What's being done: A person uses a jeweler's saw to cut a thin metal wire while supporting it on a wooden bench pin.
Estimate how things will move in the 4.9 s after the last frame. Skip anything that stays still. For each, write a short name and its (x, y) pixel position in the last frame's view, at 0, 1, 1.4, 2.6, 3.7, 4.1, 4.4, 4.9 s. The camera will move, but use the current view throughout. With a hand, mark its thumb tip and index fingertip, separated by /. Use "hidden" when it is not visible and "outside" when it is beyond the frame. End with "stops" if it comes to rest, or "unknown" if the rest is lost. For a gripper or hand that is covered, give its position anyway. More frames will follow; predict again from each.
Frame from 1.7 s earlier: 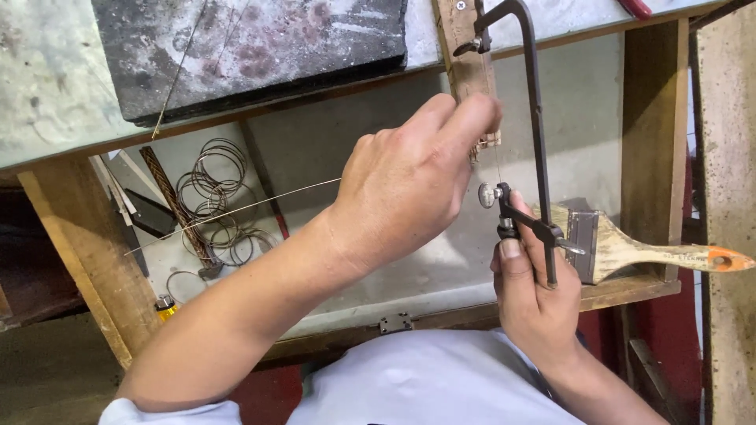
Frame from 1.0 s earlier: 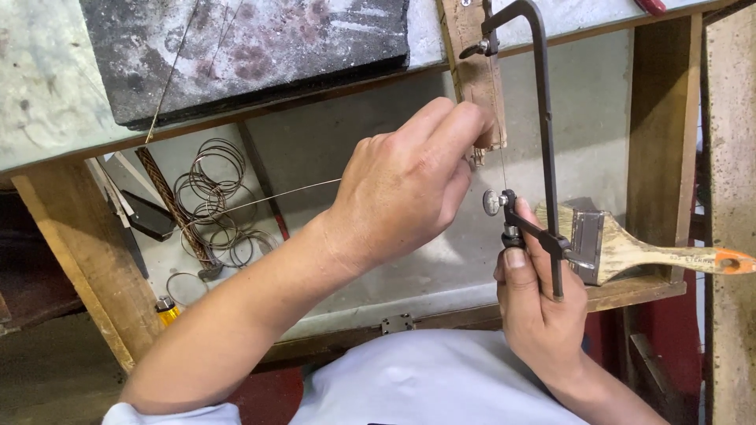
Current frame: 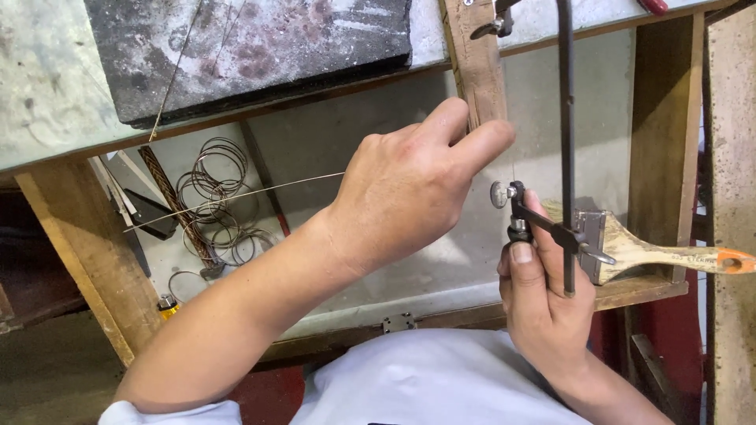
black jeweler's saw: (567, 153) (627, 145) (553, 171) (545, 175) (546, 178) (550, 178) (547, 173) (544, 137)
long thin metal wire: (312, 178) (307, 189) (311, 194) (313, 192) (308, 190) stops
left hand: (447, 154)/(486, 145) (457, 154)/(496, 123) (435, 159)/(459, 147) (438, 160)/(493, 137) (436, 164)/(502, 142) (448, 164)/(513, 138) (452, 161)/(509, 138) (461, 160)/(508, 138)
right hand: (523, 249)/(530, 197) (538, 256)/(556, 204) (513, 261)/(522, 212) (511, 261)/(517, 214) (515, 262)/(521, 214) (518, 262)/(525, 215) (518, 260)/(526, 212) (517, 231)/(523, 179)

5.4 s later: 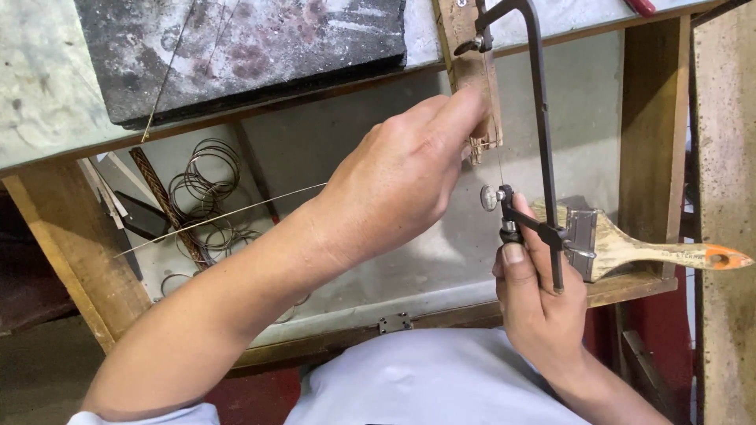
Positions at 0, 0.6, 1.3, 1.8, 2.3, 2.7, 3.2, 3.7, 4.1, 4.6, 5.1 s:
black jeweler's saw: (546, 156) (566, 164) (543, 172) (534, 178) (535, 176) (537, 175) (537, 175) (542, 174) (538, 148) (547, 174) (545, 178)
long thin metal wire: (301, 190) (283, 201) (286, 196) (290, 196) (289, 197) (287, 198) stops
left hand: (438, 157)/(459, 142) (460, 148)/(435, 160) (463, 144)/(440, 161) (460, 143)/(438, 160) (459, 143)/(439, 157) (457, 142)/(439, 156) (459, 143)/(441, 160) (462, 145)/(447, 146) (461, 148)/(448, 149) (460, 145)/(442, 152) (462, 146)/(442, 152)
right hand: (514, 251)/(519, 200) (523, 261)/(532, 211) (514, 262)/(519, 213) (511, 264)/(518, 215) (505, 261)/(515, 214) (506, 259)/(513, 211) (503, 259)/(512, 213) (509, 262)/(517, 216) (509, 244)/(517, 195) (514, 261)/(522, 216) (509, 262)/(516, 216)

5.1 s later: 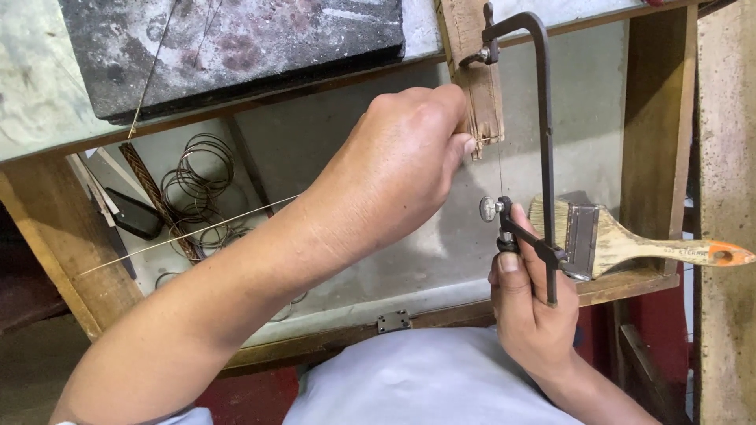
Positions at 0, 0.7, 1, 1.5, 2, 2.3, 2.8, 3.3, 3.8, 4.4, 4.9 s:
black jeweler's saw: (547, 174) (549, 176) (546, 178) (552, 182) (551, 186) (554, 186) (715, 165) (673, 161) (740, 299) (753, 153) (718, 101)
long thin metal wire: (279, 201) (279, 201) (277, 203) (278, 202) (277, 203) (273, 205) (263, 202) (249, 198) (228, 203) (319, 204) (491, 189)
left hand: (462, 140)/(441, 147) (459, 138)/(444, 145) (460, 140)/(443, 144) (459, 137)/(441, 146) (459, 136)/(439, 148) (462, 136)/(439, 148) (475, 197)/(505, 181) outside outside (257, 209)/(214, 218) (474, 202)/(475, 197)
right hand: (509, 260)/(517, 213) (509, 262)/(517, 217) (508, 264)/(518, 219) (510, 269)/(519, 221) (509, 271)/(518, 224) (510, 271)/(521, 226) (506, 274)/(517, 240) (498, 296)/(497, 265) (507, 312)/(544, 266) (530, 226)/(559, 186) (516, 173)/(546, 138)

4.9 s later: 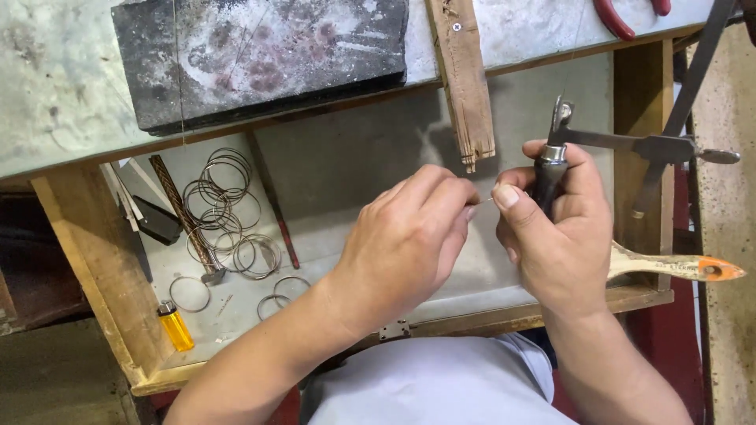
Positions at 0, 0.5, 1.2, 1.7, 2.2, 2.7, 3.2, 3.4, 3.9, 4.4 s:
black jeweler's saw: (676, 124) (660, 148) (537, 200) (546, 201) (530, 210) (529, 207) (529, 185) (527, 200) (535, 186) (531, 151)
long thin metal wire: (482, 201) (327, 196) (327, 206) (323, 208) (324, 204) (326, 204) (327, 203) (326, 204) (326, 206) (317, 208)
left hand: (466, 211)/(467, 206) (444, 161)/(446, 162) (434, 156)/(436, 176) (437, 167)/(433, 172) (441, 167)/(433, 171) stops
right hand: (505, 187)/(532, 156) (563, 222)/(581, 167) (512, 284)/(517, 241) (516, 284)/(520, 241) (508, 289)/(512, 245) (503, 284)/(507, 242) (505, 265)/(510, 221) (499, 277)/(508, 236) (505, 267)/(512, 223) (504, 242)/(511, 196)

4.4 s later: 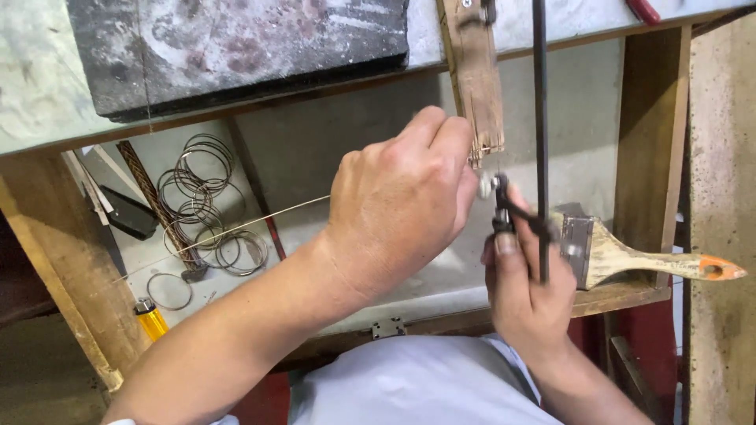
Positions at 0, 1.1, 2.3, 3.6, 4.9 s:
black jeweler's saw: (541, 142) (663, 62) (742, 189) (539, 196) (534, 171)
long thin metal wire: (307, 203) (466, 287) (263, 220) (316, 199) (315, 201)
left hand: (450, 158)/(441, 163) (440, 280)/(463, 282) (412, 184)/(425, 172) (449, 152)/(440, 163) (444, 153)/(443, 163)
right hand: (508, 240)/(517, 190) (496, 136)/(511, 153) (646, 206)/(641, 205) (507, 282)/(519, 235) (502, 263)/(510, 218)

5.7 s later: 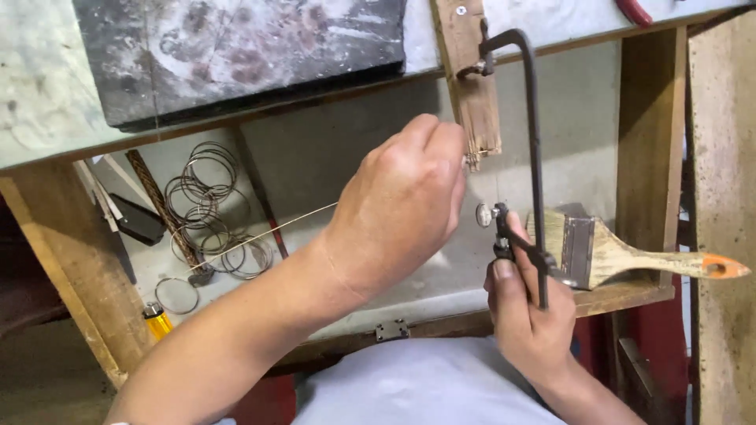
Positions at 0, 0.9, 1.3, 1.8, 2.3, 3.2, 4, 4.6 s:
black jeweler's saw: (536, 177) (538, 143) (548, 145) (562, 163) (541, 180) (536, 179) (537, 168) (541, 145)
left hand: (445, 165)/(440, 169) (439, 162)/(440, 172) (435, 155)/(439, 173) (411, 168)/(436, 176) (431, 155)/(432, 174) (427, 156)/(433, 174) (409, 168)/(433, 173) (411, 171)/(437, 169)
right hand: (504, 260)/(510, 211) (505, 238)/(512, 186) (508, 242)/(518, 192) (518, 265)/(528, 212) (508, 271)/(516, 222) (504, 270)/(511, 221) (505, 259)/(513, 209) (508, 243)/(516, 191)

